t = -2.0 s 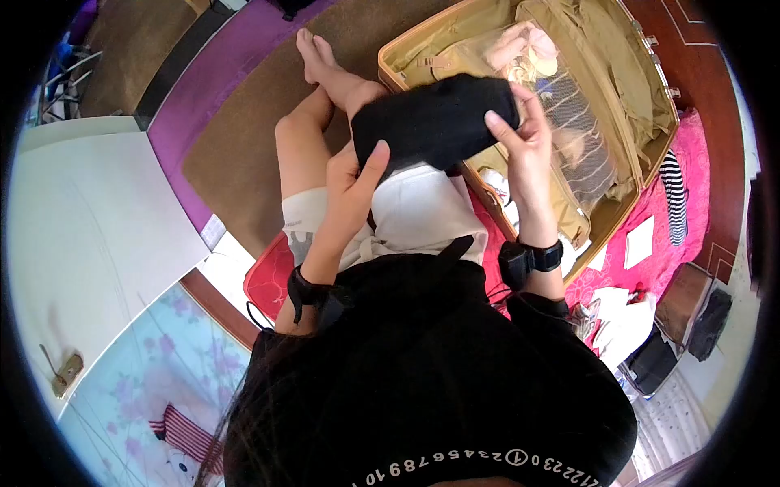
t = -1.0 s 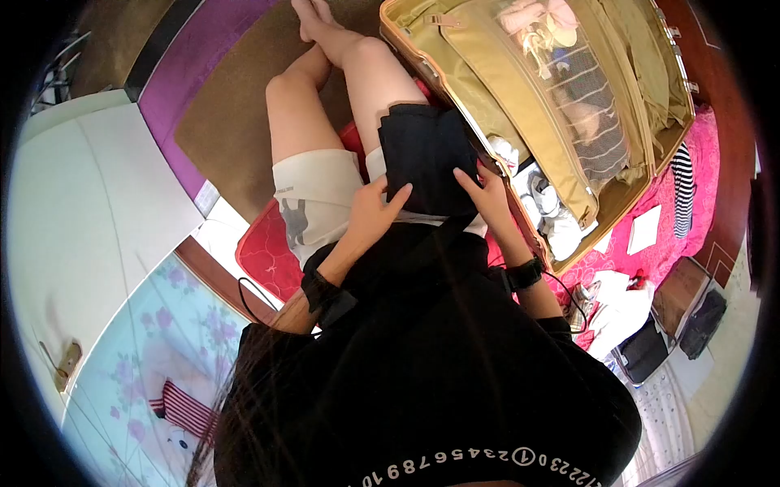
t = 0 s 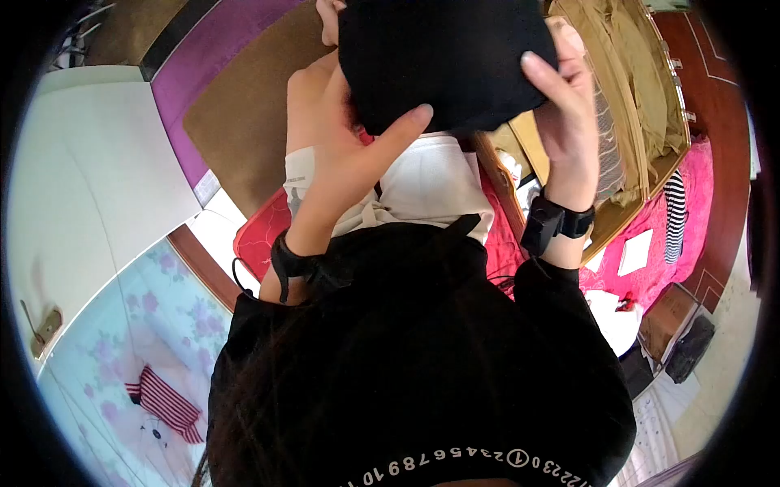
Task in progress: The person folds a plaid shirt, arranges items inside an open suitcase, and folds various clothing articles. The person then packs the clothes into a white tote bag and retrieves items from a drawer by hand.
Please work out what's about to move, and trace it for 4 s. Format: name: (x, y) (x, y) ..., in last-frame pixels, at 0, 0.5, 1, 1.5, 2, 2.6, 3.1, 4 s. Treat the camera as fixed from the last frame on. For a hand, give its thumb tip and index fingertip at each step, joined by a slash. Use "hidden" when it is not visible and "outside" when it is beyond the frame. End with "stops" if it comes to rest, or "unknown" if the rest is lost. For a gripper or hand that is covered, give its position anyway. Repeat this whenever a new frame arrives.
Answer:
black folded garment: (441, 61) (428, 156) (425, 138) (443, 166) (465, 178) (457, 163) (426, 162) (426, 136)
left hand: (425, 117)/(393, 49) (421, 225)/(415, 215) (404, 133)/(399, 125) (415, 142)/(421, 152) (437, 116)/(426, 109) (400, 131)/(388, 109) (391, 137)/(395, 132) (411, 190)/(424, 155)
right hand: (527, 64)/(517, 17) (462, 215)/(457, 207) (445, 119)/(452, 122) (469, 260)/(465, 233) (466, 268)/(465, 252) (458, 230)/(457, 217) (423, 119)/(425, 110) (461, 189)/(438, 157)

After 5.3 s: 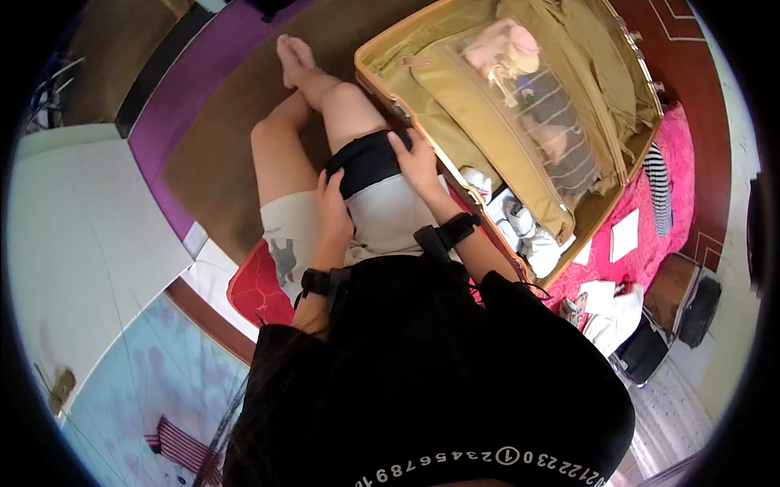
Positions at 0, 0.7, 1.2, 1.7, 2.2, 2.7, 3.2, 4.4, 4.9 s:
black folded garment: (368, 162) (367, 165) (362, 174) (458, 91) (456, 110) stops
wooden drawer: hidden hidden hidden hidden hidden (307, 138) (312, 142) (289, 189) (328, 176)
left hand: (339, 170)/(332, 166) (330, 174)/(333, 175) (336, 178)/(339, 178) (250, 200)/(247, 204) (284, 224)/(279, 213) (272, 214)/(273, 200) (261, 199)/(257, 187) (226, 294)/(207, 283) (216, 286)/(204, 276)
right hand: (391, 134)/(405, 133) (405, 145)/(401, 124) (386, 195)/(368, 162) (459, 102)/(471, 77) (393, 117)/(401, 98) (389, 119)/(404, 100) (392, 121)/(409, 105) (308, 120)/(320, 121) (352, 107)/(364, 116)

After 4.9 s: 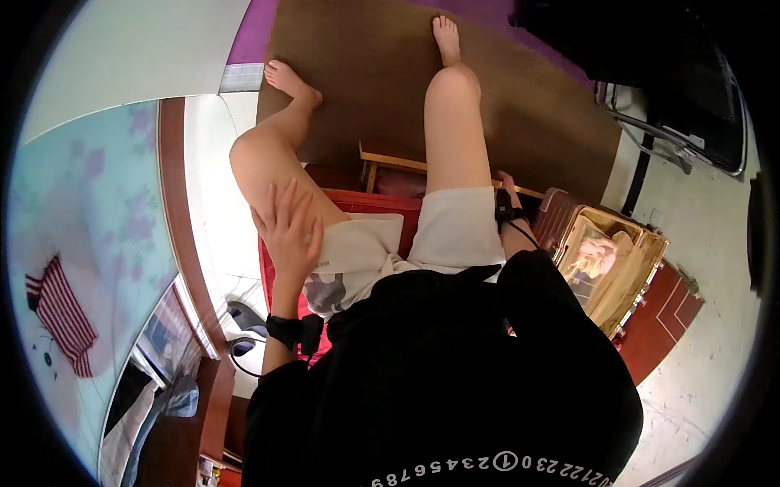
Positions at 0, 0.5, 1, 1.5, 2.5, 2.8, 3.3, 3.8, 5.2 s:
wooden drawer: (420, 178) (428, 171) (449, 168) stops
pink clothing in a plastic packet: (400, 184) (400, 184) (400, 184) (420, 143) (444, 166) (427, 147) (434, 135) stops
left hand: (314, 220)/(309, 196) (319, 219)/(315, 193) (324, 217)/(323, 193) (420, 167)/(417, 157) (436, 163)/(428, 156) (449, 164)/(449, 149) (432, 184)/(432, 182) (432, 160)/(431, 153) (414, 153)/(410, 143)
right hand: (498, 169)/(491, 177) (513, 157)/(493, 168) (490, 162)/(477, 168) (550, 155)/(551, 140) (522, 155)/(527, 143) (521, 154)/(526, 143) (522, 153)/(527, 142) (546, 151)/(550, 146) (505, 167)/(527, 182)

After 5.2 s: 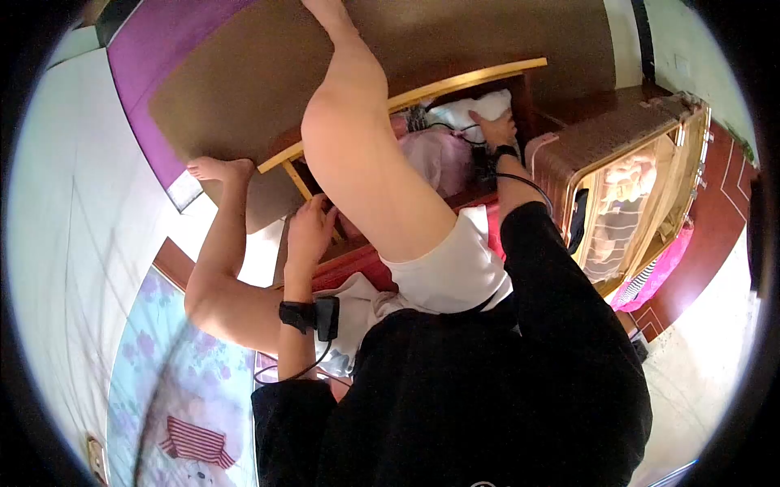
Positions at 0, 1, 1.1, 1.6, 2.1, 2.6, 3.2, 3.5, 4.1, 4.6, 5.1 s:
white tote bag: (469, 114) (387, 325) (374, 327) (401, 335) (465, 421) (532, 449) (528, 360) (531, 344) (528, 356) (507, 371) (507, 371)
black underwear: hidden hidden hidden hidden hidden hidden hidden (524, 355) (599, 407) (597, 363) (565, 383)
left hand: (332, 209)/(325, 197) (290, 391)/(282, 355) (320, 375)/(307, 340) (431, 370)/(416, 357) (460, 444)/(453, 446) outside (539, 418)/(531, 414) (531, 377)/(526, 371) (499, 375)/(492, 371) (503, 408)/(512, 384) (568, 391)/(568, 371)
right hand: (470, 112)/(509, 111) (377, 402)/(360, 404) (383, 405)/(362, 406) (442, 344)/(456, 309) (470, 446)/(466, 448) (530, 455)/(523, 456) (495, 357)/(498, 340) (512, 358)/(514, 346) (609, 424)/(605, 385) (628, 369)/(620, 342) (584, 392)/(588, 358)

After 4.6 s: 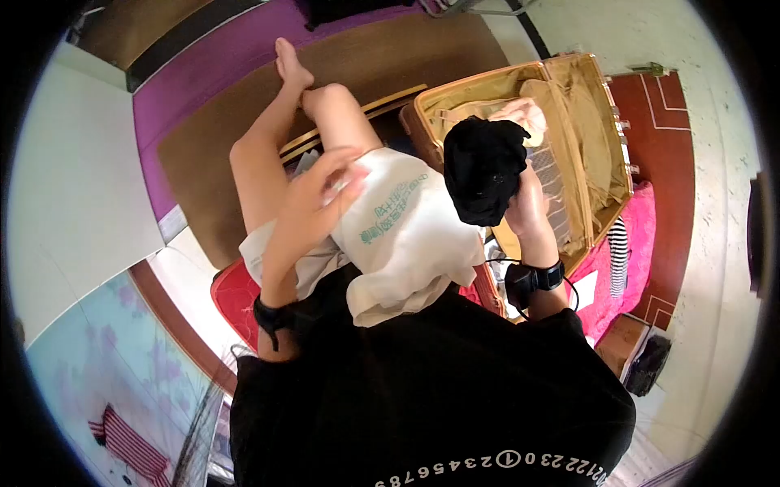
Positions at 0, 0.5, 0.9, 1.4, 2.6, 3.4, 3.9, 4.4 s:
black underwear: (484, 168) (423, 154) (414, 161) (405, 149) (396, 102) (379, 59) (408, 92) (454, 86)
left hand: (364, 186)/(360, 155) (417, 143)/(410, 134) (366, 138)/(379, 143) (343, 136)/(345, 130) (279, 95)/(258, 81) (278, 91)/(273, 80) (289, 89)/(286, 86) (417, 74)/(406, 68)
right hand: (515, 146)/(487, 136) (449, 151)/(439, 136) (446, 135)/(455, 142) (491, 115)/(498, 93) (519, 37)/(492, 35) (538, 19)/(523, 3) (551, 65)/(546, 51) (490, 64)/(490, 65)

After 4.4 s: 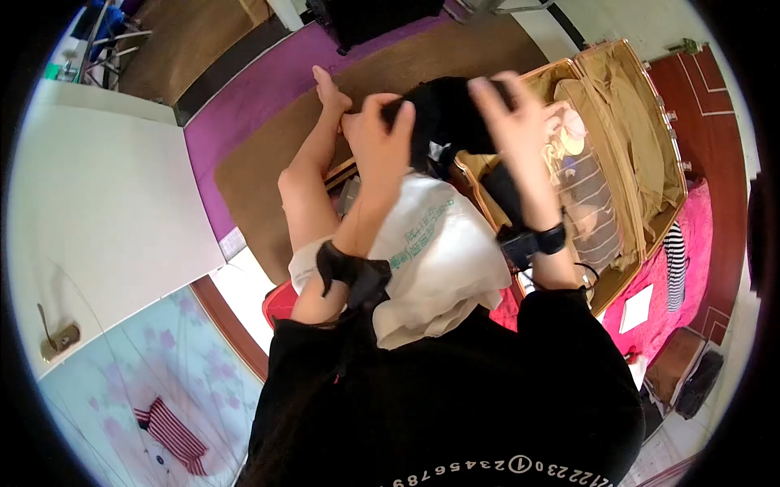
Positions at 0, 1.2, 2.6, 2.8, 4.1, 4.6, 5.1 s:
white tote bag: (435, 256) (435, 256) (435, 256) (435, 256) (435, 256) (439, 241) (419, 232)
black underwear: (446, 116) (357, 159) (526, 186) (525, 186) (530, 166) (586, 227) (466, 292)
left hand: (408, 108)/(400, 103) (301, 137)/(296, 123) (509, 181)/(510, 175) (518, 155)/(518, 145) (538, 167)/(540, 169) (435, 283)/(448, 254) (395, 166)/(396, 155)
right hand: (475, 86)/(481, 85) (440, 101)/(452, 107) (540, 211)/(540, 219) (550, 194)/(549, 199) (555, 151)/(545, 139) (623, 219)/(617, 206) (471, 290)/(459, 242)

